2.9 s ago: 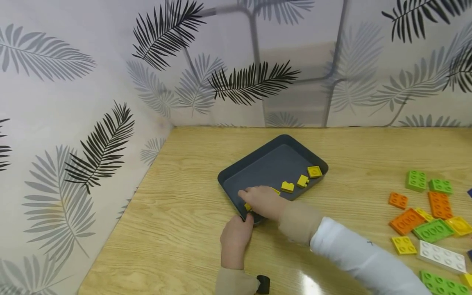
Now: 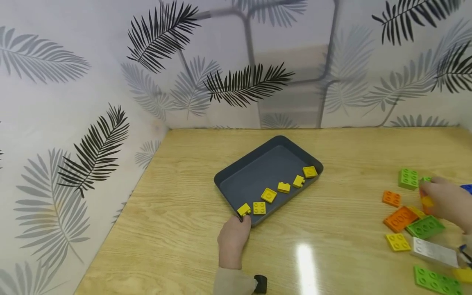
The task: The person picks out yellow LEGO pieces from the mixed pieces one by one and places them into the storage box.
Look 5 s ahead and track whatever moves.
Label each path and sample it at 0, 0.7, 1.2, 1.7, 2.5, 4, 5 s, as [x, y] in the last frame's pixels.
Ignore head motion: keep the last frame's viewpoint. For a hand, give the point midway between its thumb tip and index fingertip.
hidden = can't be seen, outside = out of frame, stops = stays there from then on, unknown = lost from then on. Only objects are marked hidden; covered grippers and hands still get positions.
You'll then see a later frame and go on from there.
yellow square LEGO brick: [427, 202] [341, 183] [297, 182] [266, 191] [254, 195] stops
yellow square LEGO plate: [398, 242] [398, 242] [398, 242] [398, 242] [398, 242] hidden [375, 219]
right hand: [412, 200] [333, 184] [293, 180] [263, 186] [265, 188] unknown

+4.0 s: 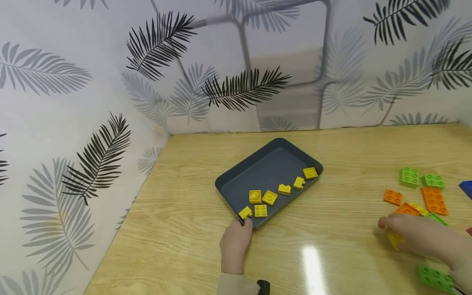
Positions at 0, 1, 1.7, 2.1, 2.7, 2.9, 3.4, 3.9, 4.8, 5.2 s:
yellow square LEGO plate: hidden [375, 219] [321, 191] [303, 184] [287, 178] stops

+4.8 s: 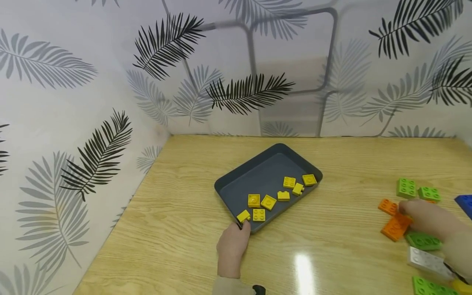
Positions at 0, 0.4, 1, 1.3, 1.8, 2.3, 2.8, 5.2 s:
small narrow yellow LEGO piece: hidden hidden [306, 179] [286, 180] [280, 189] stops
yellow LEGO brick: [462, 288] [462, 288] [462, 288] [462, 288] [462, 288] [462, 288] [462, 288] [439, 243]

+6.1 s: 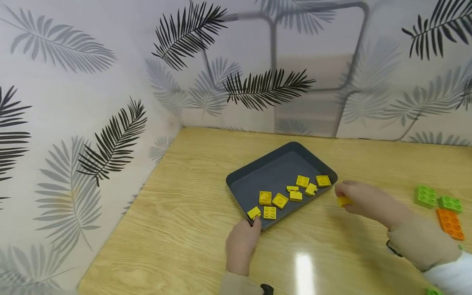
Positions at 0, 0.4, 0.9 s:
yellow LEGO brick: [344, 200] [309, 194] hidden
right hand: [334, 200] [304, 193] unknown

